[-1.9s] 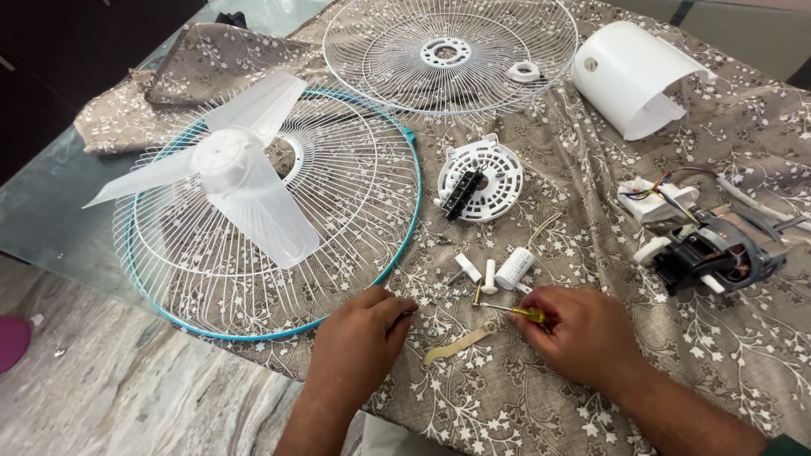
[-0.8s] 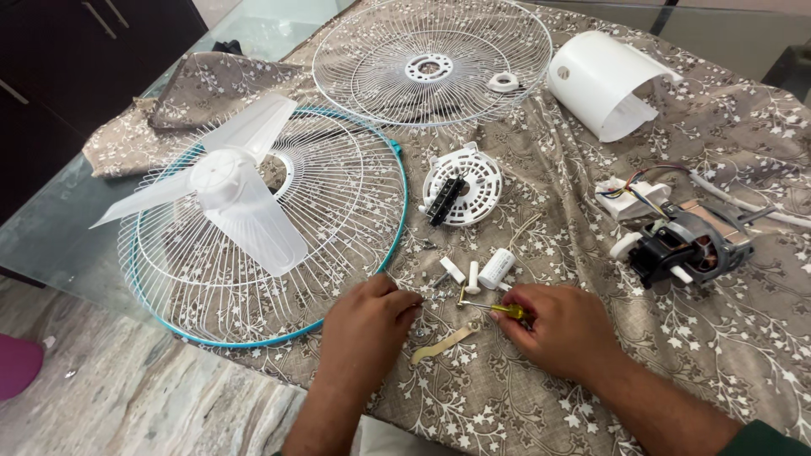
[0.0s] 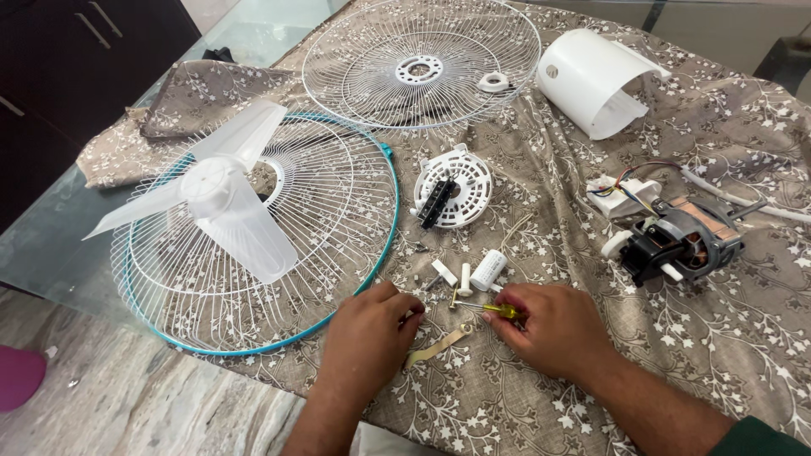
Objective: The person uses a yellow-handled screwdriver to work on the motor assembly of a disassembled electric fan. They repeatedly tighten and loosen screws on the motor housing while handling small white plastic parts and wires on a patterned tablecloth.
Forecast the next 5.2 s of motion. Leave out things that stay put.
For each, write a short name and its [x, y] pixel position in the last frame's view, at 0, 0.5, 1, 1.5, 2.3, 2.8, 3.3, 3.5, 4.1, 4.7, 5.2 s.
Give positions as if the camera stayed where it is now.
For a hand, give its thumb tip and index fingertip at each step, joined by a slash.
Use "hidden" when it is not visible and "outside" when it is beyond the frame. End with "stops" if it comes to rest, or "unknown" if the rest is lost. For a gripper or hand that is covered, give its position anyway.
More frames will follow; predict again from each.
yellow-handled screwdriver: [495, 308] [495, 303] [536, 304] [494, 322] stops
black plastic gearbox cover: [665, 261] [665, 261] [665, 261] [665, 261] [665, 261] [665, 261] [674, 263] [680, 263] [770, 276] hidden hidden
left hand: [419, 319]/[417, 313] [407, 304]/[402, 297] [490, 337]/[481, 316] [435, 280]/[429, 271] [581, 290]/[579, 248] [648, 248]/[649, 220] [651, 252]/[649, 221] [651, 258]/[645, 219] [647, 273]/[621, 212] [630, 273]/[642, 225] [632, 249]/[640, 229]
right hand: [488, 318]/[501, 308] [484, 315]/[496, 301] [558, 343]/[552, 314] [575, 334]/[581, 300] [627, 305]/[632, 295] [665, 299]/[695, 240] [653, 293]/[698, 240] [658, 289]/[702, 245] [754, 297]/[798, 267] [685, 288]/[683, 246] [680, 284]/[675, 246]

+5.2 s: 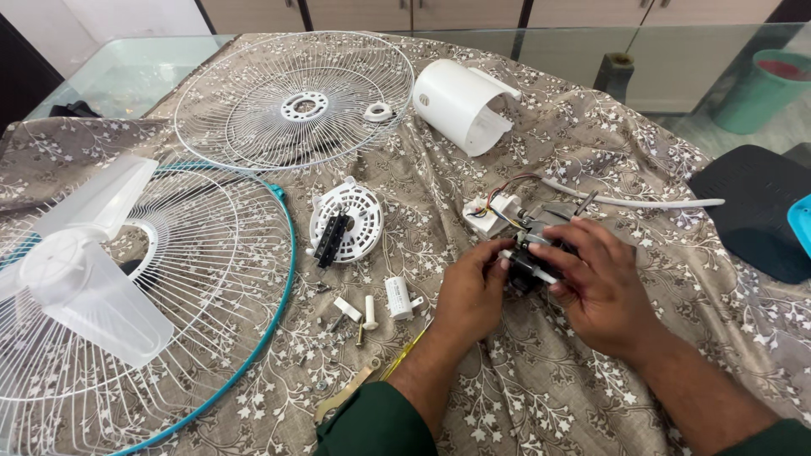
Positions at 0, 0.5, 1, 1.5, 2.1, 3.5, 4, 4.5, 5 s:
left hand: [505, 258]/[510, 238] [505, 263]/[508, 247] [508, 284]/[514, 240] [504, 276]/[506, 240] [464, 233]/[455, 223] [475, 248]/[468, 230] [484, 268]/[482, 241] [496, 290]/[493, 273] [506, 291]/[500, 274]
right hand: [547, 283]/[535, 250] [538, 302]/[562, 269] [545, 277]/[564, 288] [547, 287]/[555, 276] [547, 286]/[558, 291] [546, 290]/[553, 283] [544, 293]/[554, 283] [543, 297]/[556, 282] [555, 285]/[565, 280]

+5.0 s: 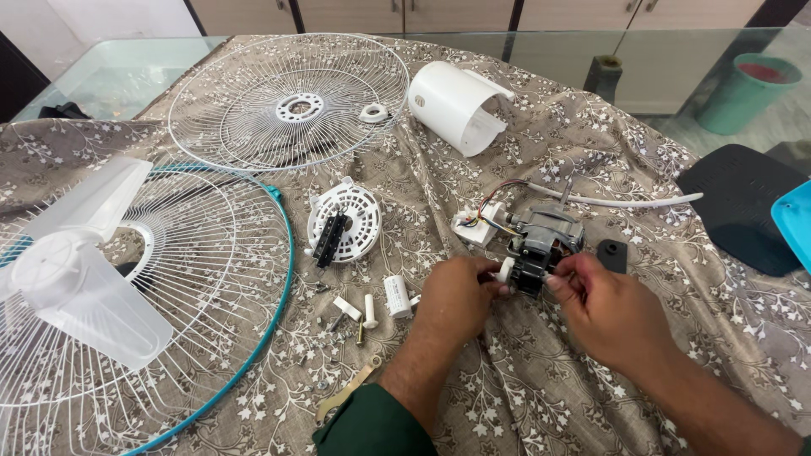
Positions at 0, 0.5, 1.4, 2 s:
white plastic gear shaft: [553, 279] [572, 272] [567, 276] [563, 281]
left hand: [506, 287]/[500, 271] [515, 282]/[516, 267] [526, 285]/[507, 275] [492, 256]/[488, 244]
right hand: [554, 281]/[564, 276] [580, 269]/[573, 297] [577, 277]/[571, 287] [591, 299]/[586, 296]

